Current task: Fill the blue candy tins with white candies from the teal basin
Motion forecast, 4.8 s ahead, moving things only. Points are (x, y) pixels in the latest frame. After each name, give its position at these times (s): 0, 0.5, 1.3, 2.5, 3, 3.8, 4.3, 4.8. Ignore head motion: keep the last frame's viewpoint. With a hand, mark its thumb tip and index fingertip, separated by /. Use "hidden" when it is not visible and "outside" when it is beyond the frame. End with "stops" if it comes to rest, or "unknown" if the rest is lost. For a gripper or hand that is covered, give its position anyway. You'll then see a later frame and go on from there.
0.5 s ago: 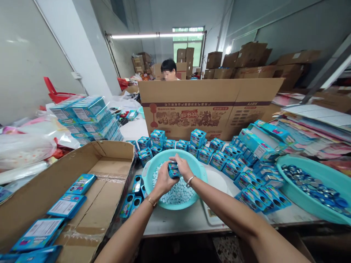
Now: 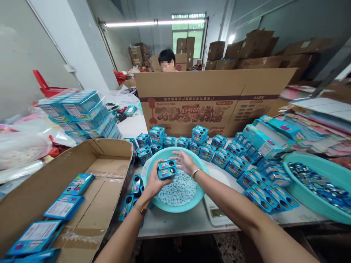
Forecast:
pair of blue candy tins: (167, 169) (161, 169) (172, 171) (163, 177) (166, 179) (169, 171) (167, 174) (173, 173)
left hand: (173, 179)/(165, 161) (165, 181)/(156, 162) (175, 179)/(169, 164) (168, 191)/(161, 169) (167, 195)/(163, 171) (173, 182)/(167, 166) (173, 186)/(166, 166) (174, 185)/(171, 167)

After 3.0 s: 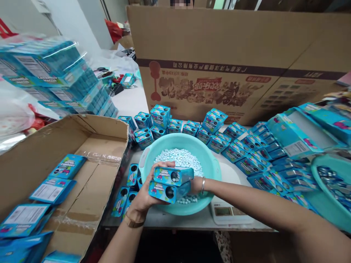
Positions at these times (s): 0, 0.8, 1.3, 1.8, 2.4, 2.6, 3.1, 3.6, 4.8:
pair of blue candy tins: (170, 183) (175, 164) (173, 168) (179, 170) (173, 170) (171, 176) (177, 190) (167, 158) (189, 115)
left hand: (170, 203)/(165, 166) (176, 177)/(170, 157) (176, 183)/(169, 159) (177, 181)/(175, 160) (178, 189)/(168, 158) (176, 192)/(167, 159) (176, 213)/(168, 169) (168, 170)/(180, 154) (192, 122)/(186, 107)

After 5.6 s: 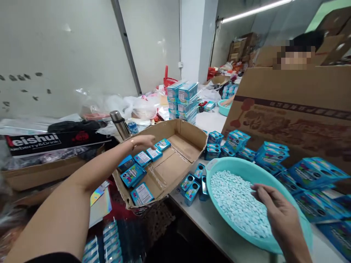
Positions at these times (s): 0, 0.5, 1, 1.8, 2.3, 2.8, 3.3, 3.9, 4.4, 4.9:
blue candy tin: (154, 153) (154, 153) (155, 152) (245, 208) (233, 195) (222, 188) (237, 191) (242, 196) (246, 186) (250, 185)
blue candy tin: (143, 159) (143, 159) (144, 160) (220, 201) (230, 197) (218, 187) (237, 197) (241, 201) (241, 190) (245, 189)
left hand: (159, 149)/(159, 140) (139, 162)/(147, 157) (137, 162)/(147, 157) (220, 207)/(220, 185) (237, 195)/(225, 181) (219, 188)/(211, 179) (230, 200)/(235, 187) (235, 206)/(237, 190) (243, 197)/(242, 176) (246, 197)/(242, 175)
right hand: (256, 187)/(253, 187) (155, 157)/(160, 151) (156, 157)/(161, 151) (243, 216)/(252, 205) (260, 231)/(253, 210) (212, 185)/(212, 184) (250, 199)/(252, 191) (249, 186)/(244, 186) (263, 167)/(251, 172) (273, 170)/(255, 174)

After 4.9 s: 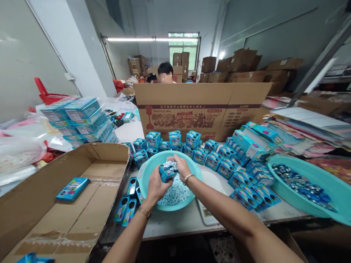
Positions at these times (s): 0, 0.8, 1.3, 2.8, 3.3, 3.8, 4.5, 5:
blue candy tin: (169, 169) (165, 180) (172, 183) hidden (166, 175) (157, 179) (151, 169) (169, 171)
blue candy tin: (167, 175) (167, 187) (172, 189) hidden (167, 184) (157, 191) (155, 176) (171, 178)
left hand: (171, 179)/(163, 166) (162, 193)/(164, 179) (165, 193)/(170, 181) unknown
right hand: (173, 151)/(168, 159) (163, 170)/(163, 168) (170, 172)/(171, 177) (172, 153)/(166, 160) (177, 156)/(168, 161) (168, 210)/(166, 202) (168, 173)/(170, 175) (177, 154)/(175, 156)

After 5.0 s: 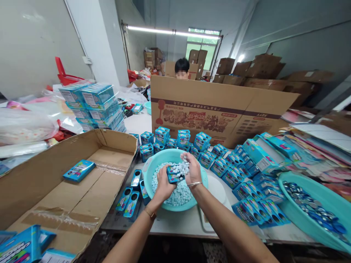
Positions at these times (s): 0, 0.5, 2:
right hand: (186, 154)/(184, 155) (181, 157)/(178, 160) (182, 164)/(180, 158)

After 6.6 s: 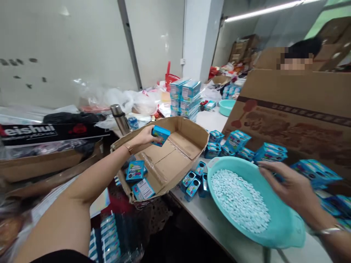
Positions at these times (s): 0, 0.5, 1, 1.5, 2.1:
blue candy tin: (161, 135) (108, 157) (102, 163) (105, 161) (122, 159)
blue candy tin: (135, 170) (135, 166) (176, 154) stops
blue candy tin: (143, 191) (143, 191) (143, 191) (169, 164) (160, 142)
left hand: (159, 140)/(157, 133) (106, 154)/(104, 156) (98, 163)/(99, 162) (101, 161)/(102, 157) (125, 163)/(122, 158)
right hand: (263, 174)/(258, 168) (132, 191)/(122, 182) (147, 178)/(139, 166) (153, 165)/(151, 155) (160, 146)/(162, 141)

